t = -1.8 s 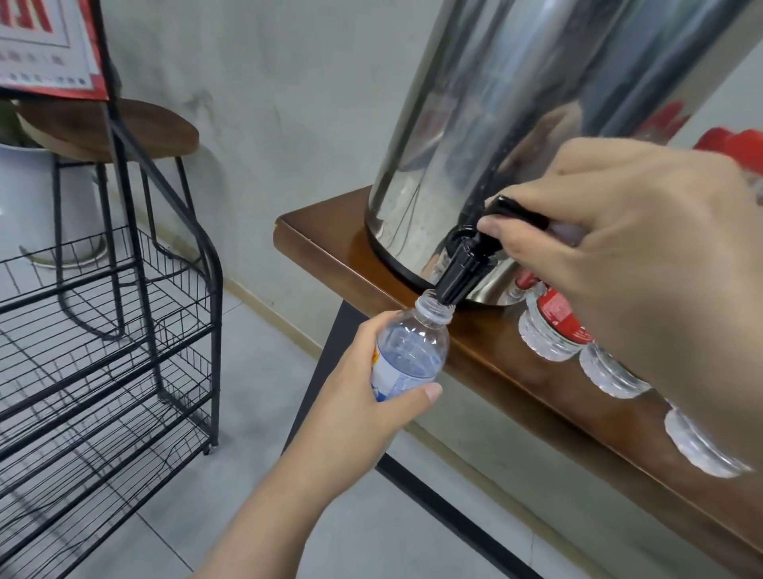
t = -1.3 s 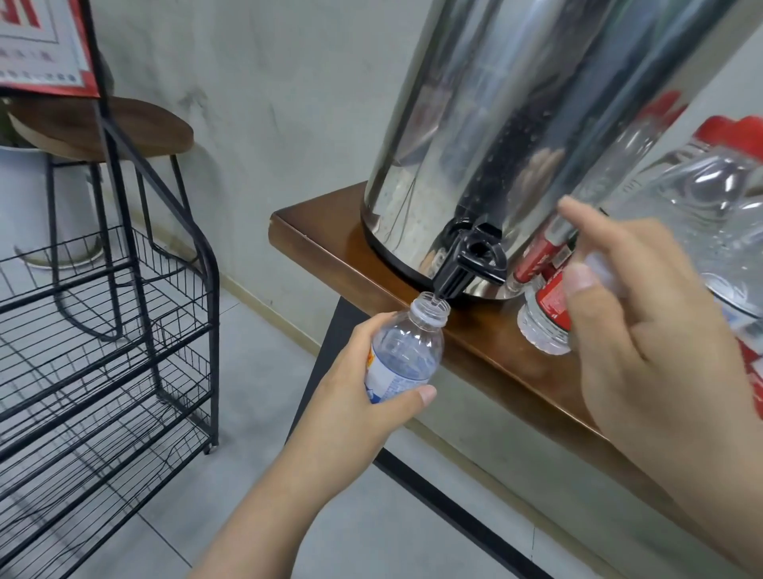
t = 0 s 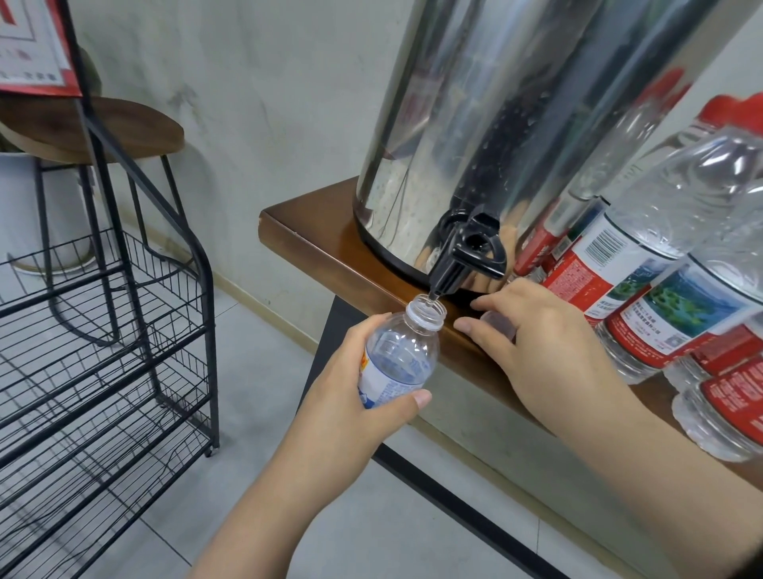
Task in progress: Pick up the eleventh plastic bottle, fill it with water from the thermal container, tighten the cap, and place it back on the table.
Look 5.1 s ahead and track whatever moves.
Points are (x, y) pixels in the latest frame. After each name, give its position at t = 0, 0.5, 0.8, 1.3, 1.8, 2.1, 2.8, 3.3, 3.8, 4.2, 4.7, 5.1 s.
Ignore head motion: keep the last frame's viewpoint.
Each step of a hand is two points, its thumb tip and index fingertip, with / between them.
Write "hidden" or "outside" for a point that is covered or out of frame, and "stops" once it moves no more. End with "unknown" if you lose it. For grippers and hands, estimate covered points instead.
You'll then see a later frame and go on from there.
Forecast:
translucent white bottle cap: (498, 324) (503, 328) (506, 331) (501, 336) (486, 330) (476, 329) (476, 326) stops
left hand: (427, 396)/(405, 322) (427, 396)/(401, 319) (425, 396)/(403, 323) (427, 392)/(400, 315) (426, 395)/(398, 317) (424, 396)/(399, 318) (424, 398)/(397, 317) (423, 395)/(388, 327) stops
right hand: (458, 318)/(464, 296) (466, 321)/(461, 312) (465, 320)/(467, 304) (480, 342)/(490, 305) (472, 338)/(478, 335) (466, 336)/(469, 328) (465, 328)/(469, 324) stops

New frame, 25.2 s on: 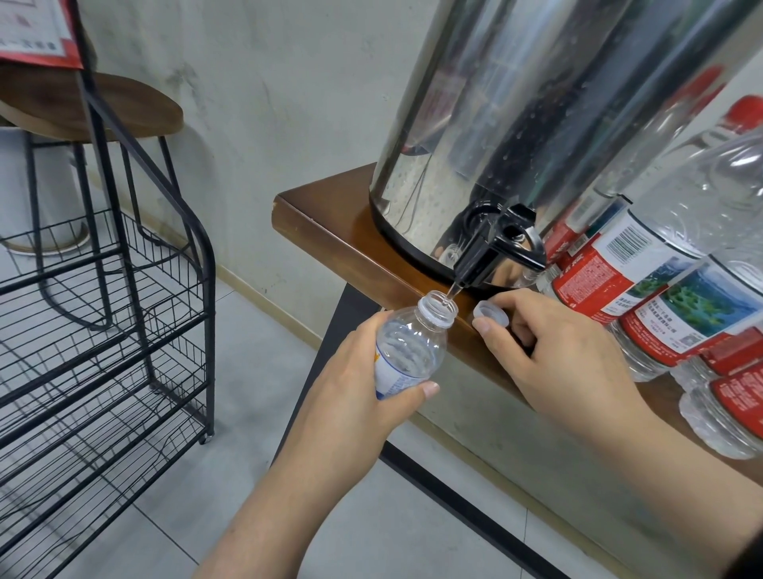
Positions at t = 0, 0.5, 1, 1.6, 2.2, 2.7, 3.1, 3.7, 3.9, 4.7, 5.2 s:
translucent white bottle cap: (491, 314) (491, 315) (491, 314) (492, 315) (491, 315) (492, 314) (497, 317) (591, 269) (648, 241) (573, 258) (572, 256)
right hand: (484, 317)/(480, 306) (484, 316)/(481, 308) (484, 317)/(480, 307) (482, 319)/(480, 306) (484, 318)/(482, 307) (483, 319)/(482, 306) (484, 323)/(488, 317) (598, 238)/(571, 301) (583, 195)/(553, 217) (478, 262)/(473, 213) (489, 252)/(481, 222)

